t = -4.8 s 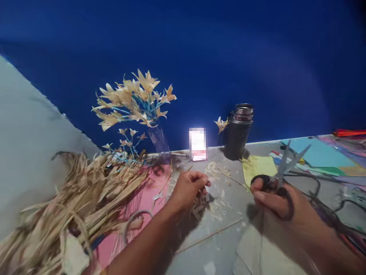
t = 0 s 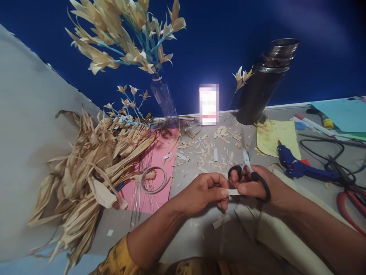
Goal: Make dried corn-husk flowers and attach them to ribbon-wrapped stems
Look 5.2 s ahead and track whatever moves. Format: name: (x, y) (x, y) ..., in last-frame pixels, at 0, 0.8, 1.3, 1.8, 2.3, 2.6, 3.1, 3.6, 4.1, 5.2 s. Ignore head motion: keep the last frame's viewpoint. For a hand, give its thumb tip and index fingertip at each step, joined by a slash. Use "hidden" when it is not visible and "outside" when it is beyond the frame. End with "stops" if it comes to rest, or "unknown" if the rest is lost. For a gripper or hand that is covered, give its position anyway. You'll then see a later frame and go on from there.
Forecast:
black-handled scissors: (249, 169) (247, 172) (251, 169) (255, 169) (254, 167) (242, 167) (222, 183) (223, 184) (223, 184) (230, 192)
small corn-husk petal piece: (233, 192) (231, 194) (231, 194) (230, 190) (223, 175) (217, 170) (209, 165) (210, 166) (210, 166) (210, 177)
left hand: (235, 192)/(226, 195) (239, 195)/(228, 197) (235, 193)/(226, 195) (233, 189)/(222, 191) (233, 182)/(223, 181) (225, 174)/(216, 177) (216, 168)/(209, 172) (216, 171)/(209, 173) (217, 171)/(210, 174) (209, 178)/(205, 179)
right hand: (236, 189)/(235, 184) (230, 200)/(235, 189) (231, 198)/(235, 189) (235, 189)/(238, 183) (224, 181)/(232, 180) (225, 181)/(228, 185) (217, 201)/(225, 210) (217, 200)/(230, 212) (221, 201)/(235, 213) (235, 219)/(246, 221)

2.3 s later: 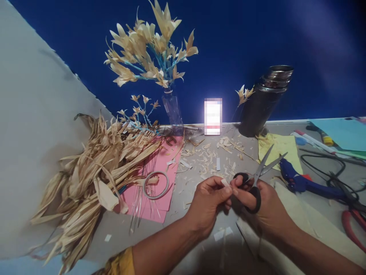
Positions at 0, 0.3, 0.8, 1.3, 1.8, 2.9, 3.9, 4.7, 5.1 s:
black-handled scissors: (256, 177) (244, 177) (225, 192) (226, 193) (226, 193) (232, 201) (234, 200) (242, 184) (254, 181)
small corn-husk petal piece: (225, 183) (220, 179) (213, 173) (213, 174) (213, 174) (213, 184) (209, 178) (214, 180) (229, 195)
left hand: (235, 191)/(225, 190) (228, 182)/(219, 186) (219, 176)/(212, 180) (219, 179)/(212, 181) (220, 179)/(213, 181) (213, 185)/(209, 186) (215, 180)/(206, 181) (217, 177)/(210, 182) (230, 188)/(225, 195)
right hand: (227, 189)/(234, 189) (228, 189)/(230, 194) (220, 209)/(227, 220) (220, 208)/(232, 223) (224, 208)/(237, 224) (237, 227)/(248, 232) (234, 228)/(254, 231) (230, 203)/(238, 206) (230, 196)/(235, 193)

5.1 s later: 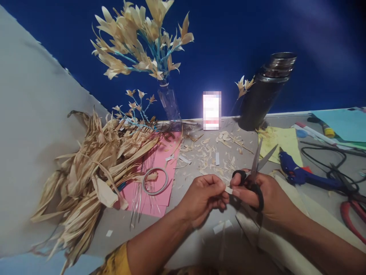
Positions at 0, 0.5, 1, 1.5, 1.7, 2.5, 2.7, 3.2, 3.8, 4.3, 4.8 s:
black-handled scissors: (253, 174) (235, 179) (226, 192) (232, 185) (230, 193) (232, 195) (232, 196) (233, 189) (230, 195) (232, 194) (256, 176)
small corn-husk petal piece: (228, 189) (219, 181) (215, 180) (215, 178) (214, 180) (208, 176) (208, 176) (221, 173) (214, 182) (211, 183) (230, 191)
left hand: (229, 183)/(223, 189) (225, 183)/(217, 184) (218, 182)/(213, 183) (217, 181)/(212, 180) (215, 182)/(211, 182) (213, 180)/(207, 180) (212, 180)/(206, 181) (215, 177)/(216, 172) (213, 182)/(208, 183) (212, 185)/(208, 185) (225, 179)/(226, 189)
right hand: (228, 190)/(234, 187) (223, 198)/(230, 201) (221, 215)/(238, 220) (227, 200)/(237, 215) (229, 218)/(245, 220) (231, 220)/(250, 219) (232, 222)/(250, 221) (227, 215)/(242, 217) (231, 227)/(245, 221) (228, 218)/(242, 218) (232, 192)/(237, 189)

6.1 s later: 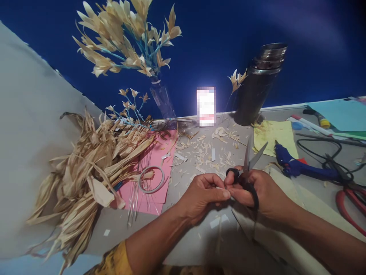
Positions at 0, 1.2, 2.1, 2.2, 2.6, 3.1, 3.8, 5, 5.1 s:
black-handled scissors: (245, 173) (249, 170) (264, 157) (266, 156) (274, 141) (262, 148) (228, 190) (231, 164) (230, 165)
small corn-husk petal piece: (225, 191) (223, 190) (233, 172) (235, 170) (216, 132) hidden hidden hidden hidden
left hand: (235, 196)/(222, 195) (234, 197)/(223, 194) (237, 173)/(228, 175) (239, 168)/(229, 171) (217, 129)/(218, 131) (190, 128)/(192, 134) (234, 203)/(236, 178) (200, 170)/(200, 172) (196, 168)/(198, 169)
right hand: (223, 196)/(230, 190) (225, 193)/(231, 185) (234, 173)/(236, 171) (237, 171)/(240, 169) (249, 152)/(249, 153) (242, 161)/(246, 164) (229, 195)/(228, 199) (237, 173)/(240, 176) (237, 173)/(240, 176)

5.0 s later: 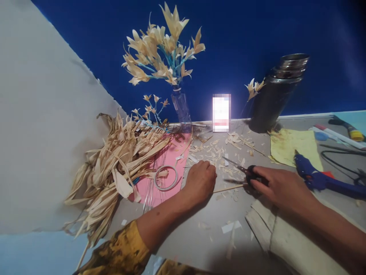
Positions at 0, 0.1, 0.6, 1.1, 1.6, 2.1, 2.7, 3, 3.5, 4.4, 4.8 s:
black-handled scissors: (245, 170) (245, 171) (244, 173) (246, 175) (249, 181) (275, 170) (258, 175) (264, 170) (265, 171) (256, 174) (261, 169)
small pale corn-husk strip: hidden hidden (210, 172) (234, 184) (234, 186) (226, 177) (235, 188) (241, 189) (240, 192) (241, 189) (239, 188)
left hand: (213, 173)/(213, 176) (209, 171)/(210, 173) (212, 174)/(211, 172) (235, 188)/(234, 185) (238, 189)/(233, 188) (230, 179)/(225, 183) (242, 192)/(235, 192) (232, 193)/(232, 193) (230, 186)/(230, 193) (242, 192)/(233, 193) (236, 185)/(230, 190)
right hand: (252, 180)/(255, 184) (251, 180)/(255, 184) (250, 181)/(253, 185) (237, 185)/(238, 185) (235, 188)/(238, 188) (254, 196)/(253, 191) (236, 190)/(243, 185) (242, 188)/(246, 187) (241, 191)/(247, 189) (237, 193)/(240, 187) (242, 195)/(240, 184)

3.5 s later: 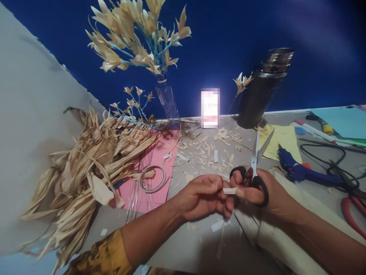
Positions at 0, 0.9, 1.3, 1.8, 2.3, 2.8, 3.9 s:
black-handled scissors: (253, 167) (245, 171) (249, 166) (254, 168) (253, 167) (250, 170) (253, 170)
left hand: (219, 186)/(219, 192) (232, 190)/(222, 191) (225, 184)/(220, 189) (226, 189)/(223, 191) (226, 189)/(224, 191) (232, 192)/(226, 191) (230, 193)/(224, 190)
right hand: (231, 190)/(237, 187) (227, 192)/(229, 184) (232, 194)/(229, 181) (243, 191)/(240, 185) (243, 192)/(241, 187) (227, 194)/(232, 184) (226, 193)/(232, 186)

